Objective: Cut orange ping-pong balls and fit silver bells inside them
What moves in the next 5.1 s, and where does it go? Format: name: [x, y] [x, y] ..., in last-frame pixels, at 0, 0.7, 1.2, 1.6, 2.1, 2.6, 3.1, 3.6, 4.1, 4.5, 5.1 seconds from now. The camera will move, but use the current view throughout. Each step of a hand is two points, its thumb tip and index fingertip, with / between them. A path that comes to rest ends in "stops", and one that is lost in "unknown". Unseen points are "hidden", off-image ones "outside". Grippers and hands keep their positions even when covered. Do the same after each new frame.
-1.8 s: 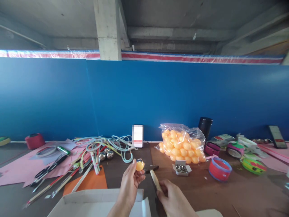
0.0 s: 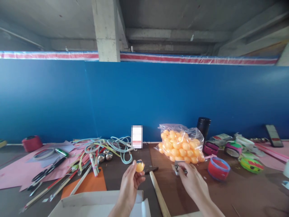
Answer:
orange ping-pong ball with silver studs: [140, 166] [140, 166] [141, 167] [140, 167] [142, 167] [152, 176] [155, 178] [155, 179] [153, 176] [153, 176] [151, 174]
small silver tack: hidden hidden hidden hidden [166, 176] [158, 179] hidden hidden hidden hidden hidden
left hand: [137, 163]/[140, 163] [137, 162]/[140, 164] [137, 163]/[140, 165] [137, 163]/[140, 165] [139, 163]/[142, 165] [150, 169]/[154, 170] [151, 170]/[156, 171] [152, 170]/[157, 172] [150, 169]/[155, 171] [150, 168]/[155, 170] [148, 167]/[153, 168]
right hand: [181, 168]/[179, 167] [181, 169]/[180, 171] [181, 169]/[180, 172] [181, 163]/[179, 164] [165, 173]/[165, 173] [157, 180]/[158, 182] [160, 178]/[160, 178] [160, 178]/[160, 178] [160, 177]/[161, 177] stops

